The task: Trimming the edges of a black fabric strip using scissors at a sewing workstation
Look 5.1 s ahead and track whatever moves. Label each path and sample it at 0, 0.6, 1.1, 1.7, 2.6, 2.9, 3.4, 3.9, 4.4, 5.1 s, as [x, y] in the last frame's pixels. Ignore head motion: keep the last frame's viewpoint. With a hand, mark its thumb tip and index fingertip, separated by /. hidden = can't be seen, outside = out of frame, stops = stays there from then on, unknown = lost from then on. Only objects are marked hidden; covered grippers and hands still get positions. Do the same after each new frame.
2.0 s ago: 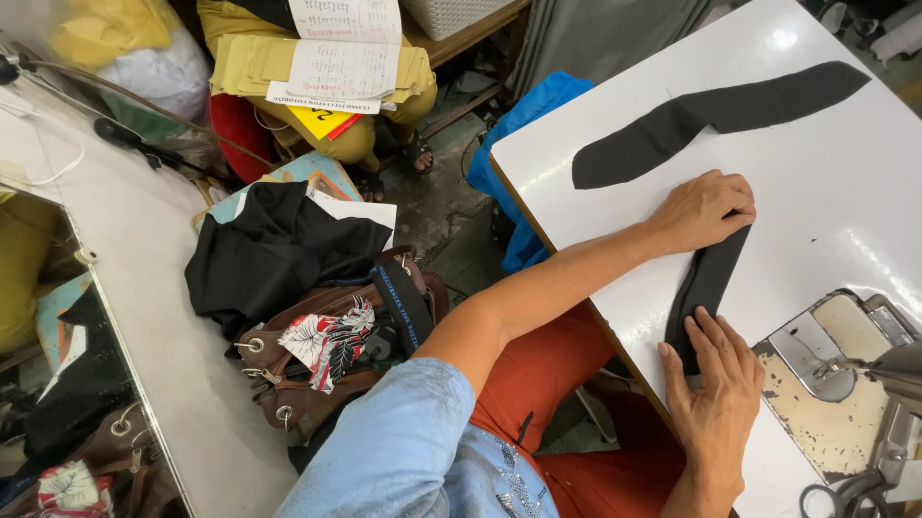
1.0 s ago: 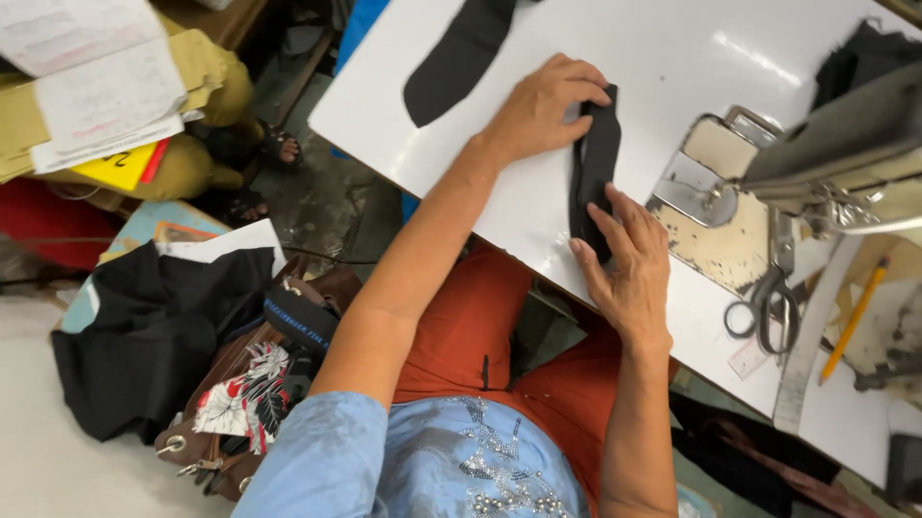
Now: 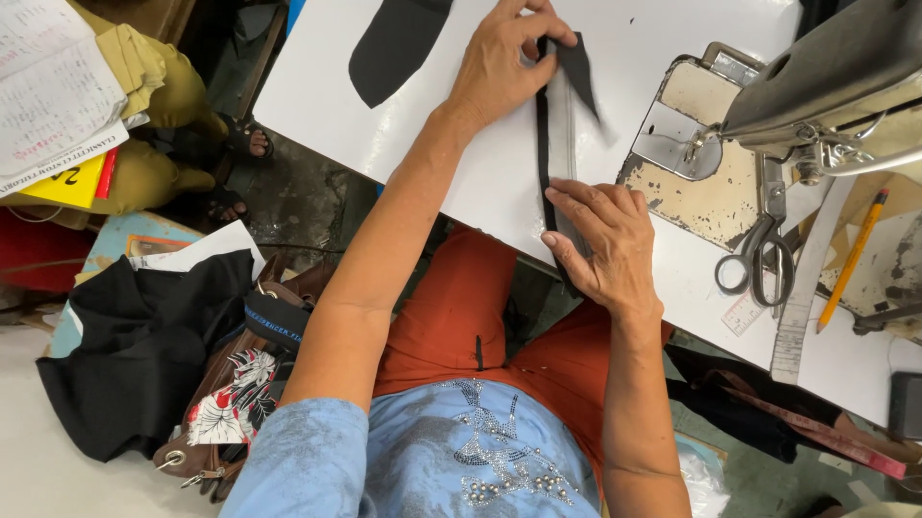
black collar band with white interfacing: [558, 132] [551, 130] [555, 123] [562, 120] [568, 116] [570, 117] [575, 117] [579, 97] [573, 86] [580, 76]
left hand: [558, 54]/[570, 48] [544, 41]/[532, 35] [548, 8]/[520, 37] [574, 59]/[569, 52] [575, 74]/[573, 53] [575, 73]/[575, 52] [574, 76]/[577, 50] [581, 93]/[580, 57] [576, 76]/[580, 46] [585, 89]/[585, 45]
right hand: [545, 232]/[547, 198] [539, 225]/[546, 207] [540, 221]/[546, 207] [542, 213]/[547, 198] [550, 204]/[556, 191] [552, 203]/[557, 190] [555, 202]/[560, 186] [565, 201]/[561, 182] [562, 199]/[569, 180] [571, 192]/[576, 172]

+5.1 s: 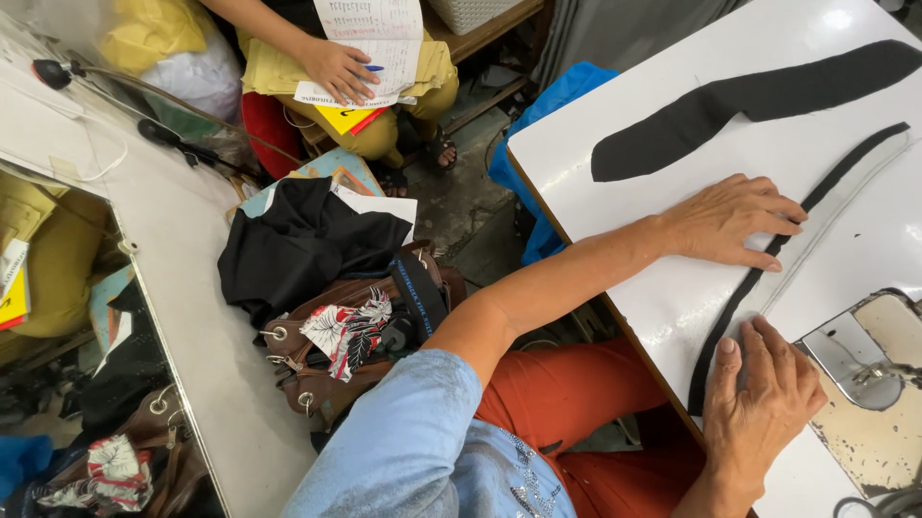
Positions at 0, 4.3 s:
black collar band with white interfacing: [787, 256] outside
left hand: [778, 268]/[797, 235] [825, 337]/[849, 311]
right hand: [732, 340]/[741, 328] [806, 381]/[837, 383]

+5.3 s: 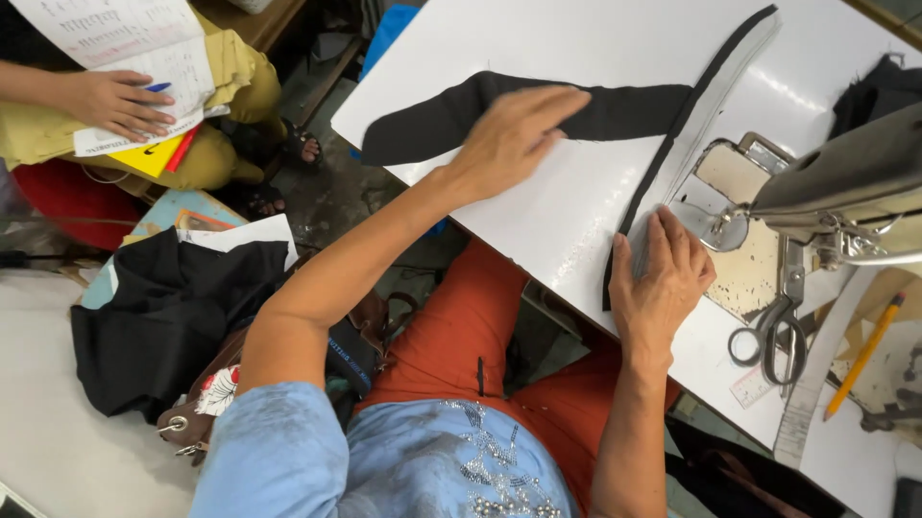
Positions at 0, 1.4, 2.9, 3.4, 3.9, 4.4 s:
black collar band with white interfacing: [677, 155] [650, 204] stops
plain black fabric strip: [483, 104] [480, 89] [577, 91] [528, 40] [548, 82] [545, 68]
left hand: [554, 134]/[582, 96] outside [569, 31]/[565, 28] [609, 58]/[625, 50] [638, 113]/[644, 126] [626, 88]/[638, 75]
right hand: [619, 236]/[649, 216] [624, 140]/[634, 135] [673, 114]/[675, 103] [667, 117]/[667, 108] [666, 103]/[664, 154] [665, 119]/[667, 115]

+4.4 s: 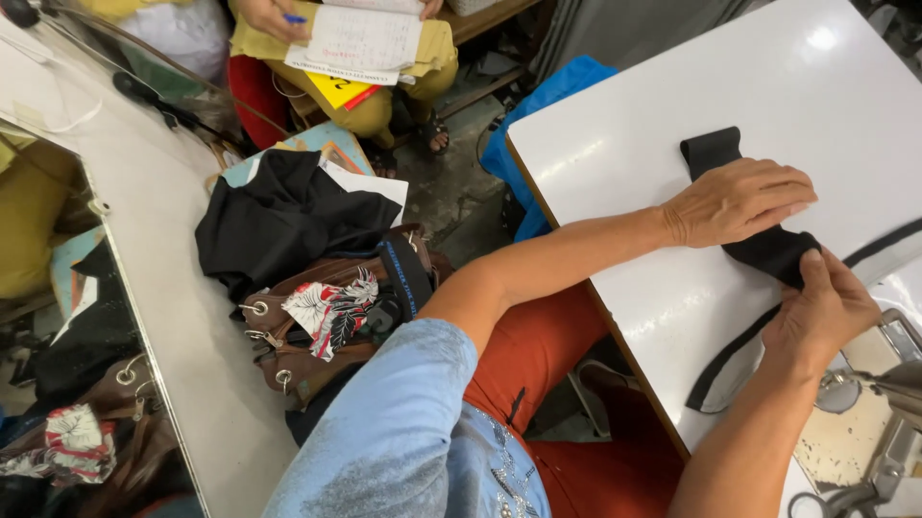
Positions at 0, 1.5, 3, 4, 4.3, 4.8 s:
plain black fabric strip: [717, 158] [733, 236] [753, 227] [759, 231] [760, 231] [752, 242]
left hand: [789, 208]/[807, 201] [794, 228]/[800, 219] [814, 215]/[807, 206] [812, 218]/[800, 215] [815, 217]/[802, 214] [815, 238]/[806, 239]
right hand: [813, 251]/[814, 248] [804, 236]/[840, 222] [820, 237]/[822, 247] [817, 242]/[843, 228] [817, 241]/[841, 230] [814, 239]/[823, 239]

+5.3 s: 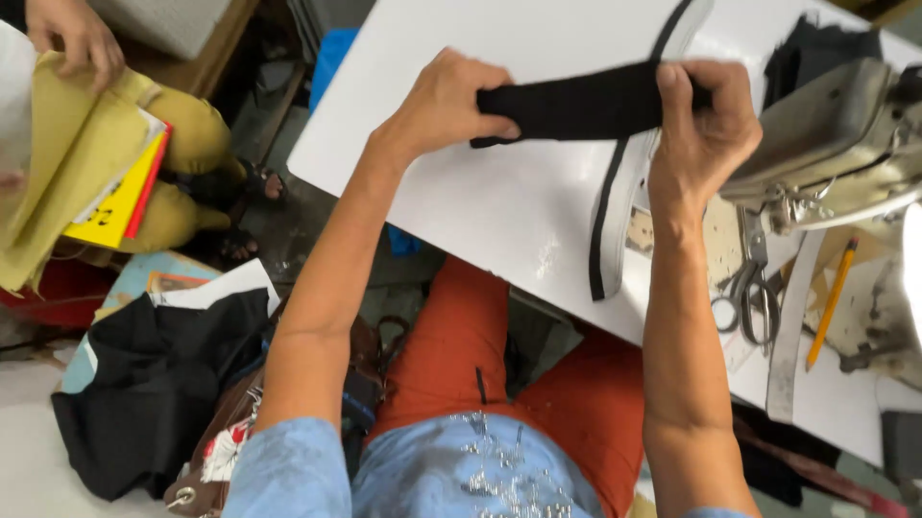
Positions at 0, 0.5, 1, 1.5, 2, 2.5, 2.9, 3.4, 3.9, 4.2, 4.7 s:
plain black fabric strip: [588, 105] [547, 147] [553, 171] [510, 181] [529, 171] [534, 171] [529, 164] [533, 178] [530, 178] [540, 176] [539, 175]
black-handled metal scissors: [752, 273] [752, 273] [752, 273] [752, 273] [752, 273] [752, 273] [752, 273] [755, 274] [755, 329] [668, 269] [620, 185]
left hand: [520, 127]/[506, 112] [441, 117]/[418, 114] [454, 108]/[445, 99] [474, 75]/[465, 48] [539, 71]/[531, 48] [545, 69]/[538, 52] [552, 73]/[542, 63] [559, 81]/[547, 68] [557, 85]/[549, 58] [566, 88]/[555, 61] [569, 90]/[547, 67]
right hand: [672, 59]/[673, 76] [673, 136]/[673, 148] [681, 197]/[681, 208] [578, 241]/[587, 256] [566, 240]/[573, 253] [566, 238]/[573, 252] [682, 288]/[693, 291] [741, 311]/[758, 297] [732, 384]/[741, 379] [634, 331]/[681, 348] [587, 244]/[641, 253]

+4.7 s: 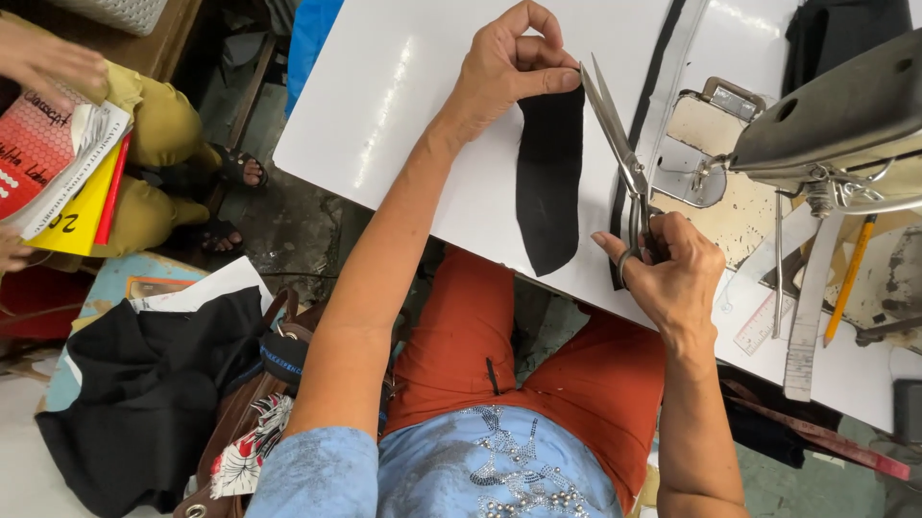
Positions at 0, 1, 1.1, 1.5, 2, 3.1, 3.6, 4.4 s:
plain black fabric strip: [549, 173] [552, 174] [552, 173] [551, 173] [529, 156] [533, 152] [537, 175] [545, 162]
black-handled metal scissors: [631, 176] [624, 168] [624, 168] [620, 170] [722, 286] [772, 257] stops
left hand: [580, 77]/[555, 51] [585, 84]/[557, 56] [586, 83]/[557, 55] [584, 83]/[556, 57] [539, 38]/[531, 25] [558, 228]/[540, 244] [558, 258]/[553, 256] [565, 263]/[580, 273]
right hand: [596, 239]/[653, 247] [595, 228]/[655, 242] [596, 227]/[656, 243] [591, 226]/[656, 247] [691, 329]/[734, 361] [590, 248]/[590, 245] [608, 240]/[604, 236] [595, 245]/[596, 239]

